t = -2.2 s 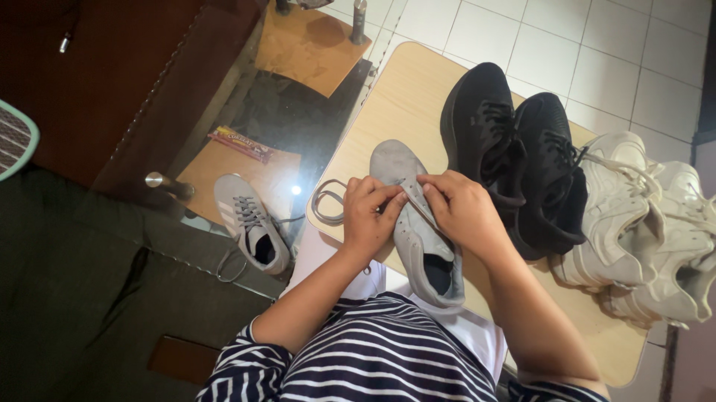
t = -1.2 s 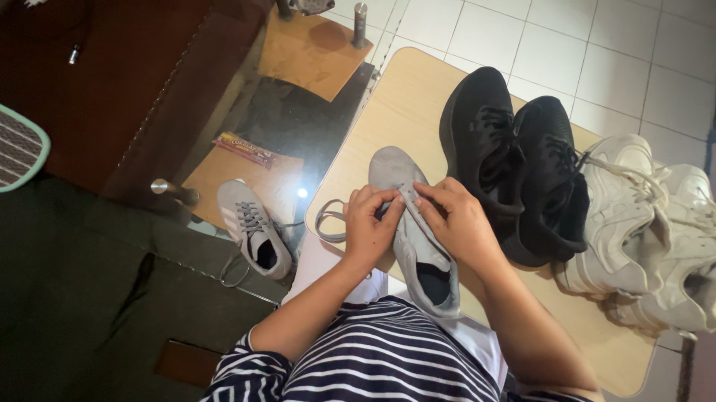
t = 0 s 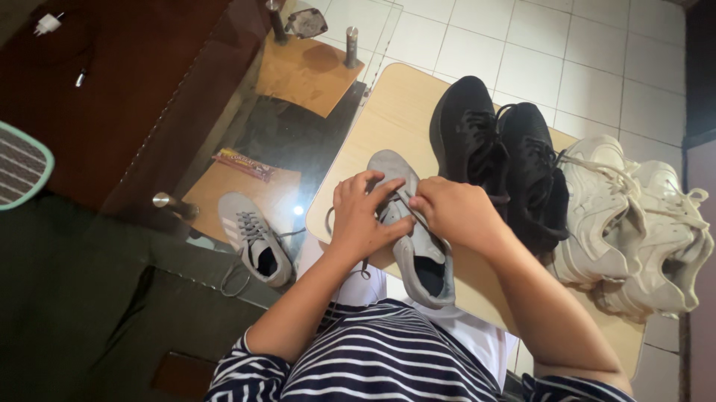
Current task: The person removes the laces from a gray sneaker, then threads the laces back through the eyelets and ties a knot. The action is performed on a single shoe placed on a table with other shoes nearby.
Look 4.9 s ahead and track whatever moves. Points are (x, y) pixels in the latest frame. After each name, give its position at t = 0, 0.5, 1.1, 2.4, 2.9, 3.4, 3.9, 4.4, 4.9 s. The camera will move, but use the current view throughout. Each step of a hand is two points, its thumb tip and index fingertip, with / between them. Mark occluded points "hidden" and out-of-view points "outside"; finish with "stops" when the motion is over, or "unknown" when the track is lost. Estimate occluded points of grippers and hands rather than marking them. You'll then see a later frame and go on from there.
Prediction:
gray shoelace: (405, 203) (426, 210) (422, 214) (383, 204) (382, 206) (375, 210) (380, 211) (387, 207) (376, 221)
left hand: (408, 223)/(400, 181) (408, 220)/(393, 178) (406, 219)/(379, 188) (378, 218)/(382, 217) (377, 216)/(382, 215) (340, 193)/(347, 198) (350, 265)/(346, 279) (384, 217)/(384, 204) (377, 251)/(371, 249)
right hand: (416, 200)/(421, 198) (463, 210)/(481, 198) (454, 215)/(444, 186) (394, 206)/(392, 201) (392, 204)/(392, 183) (401, 215)/(410, 158) (404, 214)/(420, 154) (403, 212)/(415, 155) (399, 219)/(412, 174)

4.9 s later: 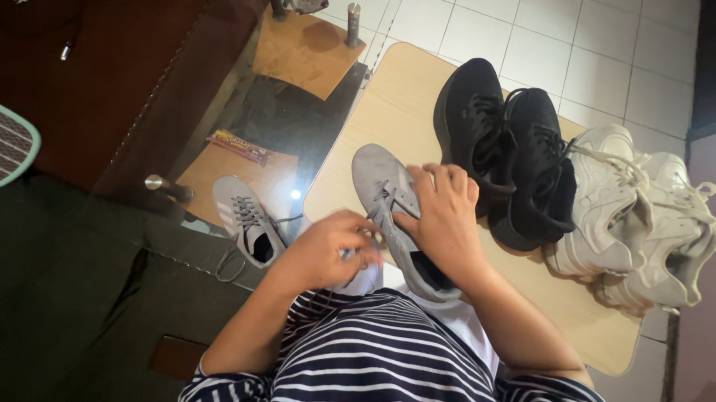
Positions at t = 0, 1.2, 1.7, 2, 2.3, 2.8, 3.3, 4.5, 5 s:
gray shoelace: (374, 219) (374, 189) (371, 158) (357, 173) (371, 172) (378, 197) (377, 195) (388, 187) (390, 189)
left hand: (374, 251)/(368, 248) (366, 149)/(397, 136) (330, 55)/(356, 47) (321, 26)/(348, 33) (376, 90)/(405, 104) (386, 147)/(400, 169) (388, 160)/(394, 151) (387, 199)/(380, 198) (389, 198)/(380, 196)
right hand: (398, 217)/(413, 171) (370, 223)/(377, 207) (392, 231)/(397, 232) (376, 281)/(388, 274) (403, 183)/(403, 157) (405, 169)/(408, 162) (399, 192)/(407, 175) (408, 191)/(402, 185) (401, 195)/(396, 186)

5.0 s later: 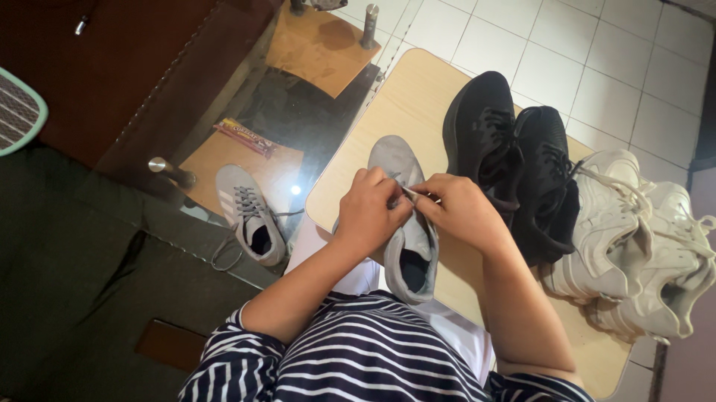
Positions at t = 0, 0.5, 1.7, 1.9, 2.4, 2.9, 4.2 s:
gray sneaker: (405, 220) (411, 223) (421, 229) (418, 231) (418, 223) (419, 223) (416, 217)
gray shoelace: (406, 192) (419, 193) (426, 210) (452, 222) (410, 203) (402, 210) (401, 199)
left hand: (403, 200)/(395, 198) (409, 215)/(404, 183) (419, 217)/(424, 183) (419, 219)/(424, 182) (410, 225)/(388, 217) (410, 234)/(387, 219) (384, 215)/(390, 212)
right hand: (417, 198)/(412, 189) (479, 157)/(468, 163) (439, 215)/(444, 216) (463, 226)/(470, 210) (423, 196)/(416, 183) (416, 201)/(414, 195) (410, 206)/(415, 204)

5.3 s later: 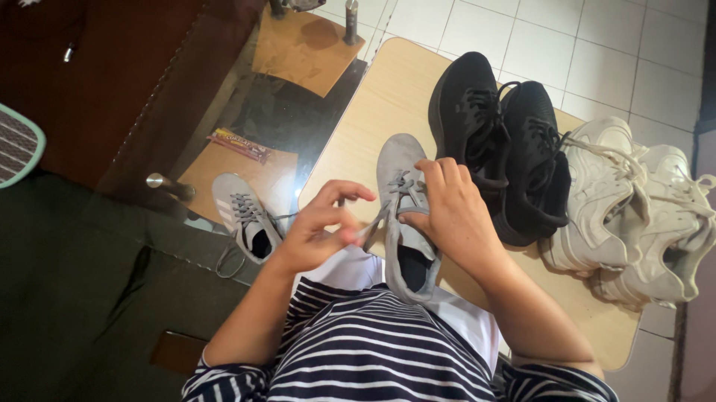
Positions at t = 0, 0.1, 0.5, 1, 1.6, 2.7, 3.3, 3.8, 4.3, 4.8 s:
gray shoelace: (384, 212) (384, 213) (388, 205) (385, 214) (378, 217) (373, 182) (367, 165) (391, 203) (413, 196) (413, 192)
left hand: (363, 243)/(359, 241) (350, 272)/(351, 271) (385, 220)/(379, 208) (343, 262)/(346, 261) (372, 213)/(373, 212) (344, 28)/(371, 34) outside (420, 159)/(422, 151) (417, 213)/(418, 203) (418, 210)/(412, 206)
right hand: (405, 219)/(421, 164) (404, 219)/(420, 164) (403, 216)/(417, 164) (403, 218)/(420, 163) (406, 219)/(410, 174) (379, 223)/(388, 219) (386, 233)/(390, 226) (424, 227)/(443, 173) (430, 207)/(434, 197) (433, 206)/(431, 201)

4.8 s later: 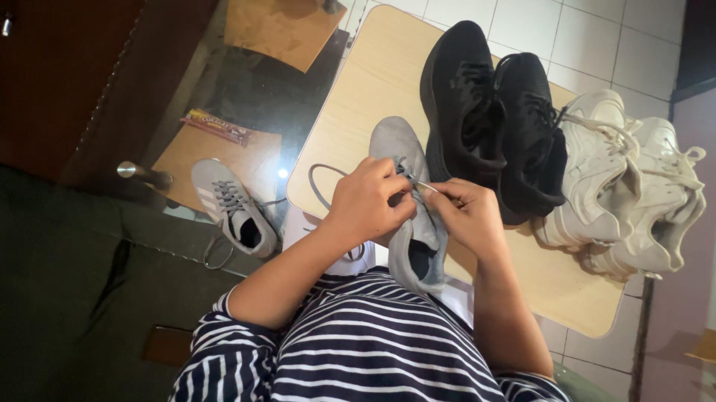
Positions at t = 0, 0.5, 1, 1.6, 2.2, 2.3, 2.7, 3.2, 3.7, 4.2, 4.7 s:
gray shoelace: (406, 180) (404, 178) (398, 177) (411, 185) (428, 193) (442, 190) (410, 196) (402, 185) (387, 196) (384, 201) (369, 216)
left hand: (412, 199)/(405, 194) (412, 197)/(399, 198) (410, 196)/(400, 196) (413, 212)/(394, 184) (416, 221)/(416, 178) (416, 220)/(411, 177) (408, 234)/(413, 177) (406, 239)/(375, 216) (377, 225)/(379, 216) (376, 221)/(381, 212) (349, 207)/(349, 205)
right hand: (427, 193)/(425, 188) (426, 194)/(424, 188) (424, 191)/(420, 184) (462, 170)/(455, 173) (518, 198)/(528, 200) (513, 188)/(541, 171) (430, 191)/(433, 193) (444, 203)/(426, 175) (393, 221)/(398, 214) (393, 217)/(392, 210) (401, 213)/(423, 168)

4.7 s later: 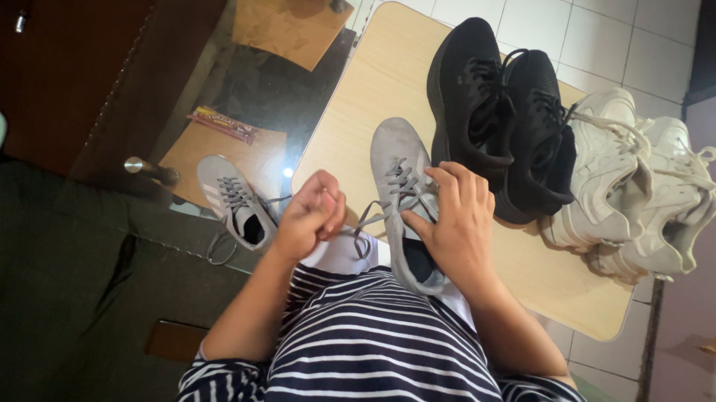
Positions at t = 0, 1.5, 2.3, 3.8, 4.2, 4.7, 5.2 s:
gray sneaker: (407, 208) (408, 204) (406, 160) (411, 151) (411, 151) (411, 151) (400, 158)
gray shoelace: (371, 218) (381, 206) (375, 173) (372, 151) (377, 151) (402, 149) (395, 140)
left hand: (350, 209)/(350, 206) (376, 214)/(369, 210) (360, 120)/(395, 121) (334, 130)/(322, 121) (409, 192)/(415, 166) (414, 172)/(412, 160) (406, 155)/(403, 148)
right hand: (405, 215)/(429, 169) (415, 213)/(430, 180) (422, 141)/(430, 127) (412, 186)/(406, 182) (410, 178)/(403, 191) (428, 152)/(425, 157) (417, 154)/(422, 149)

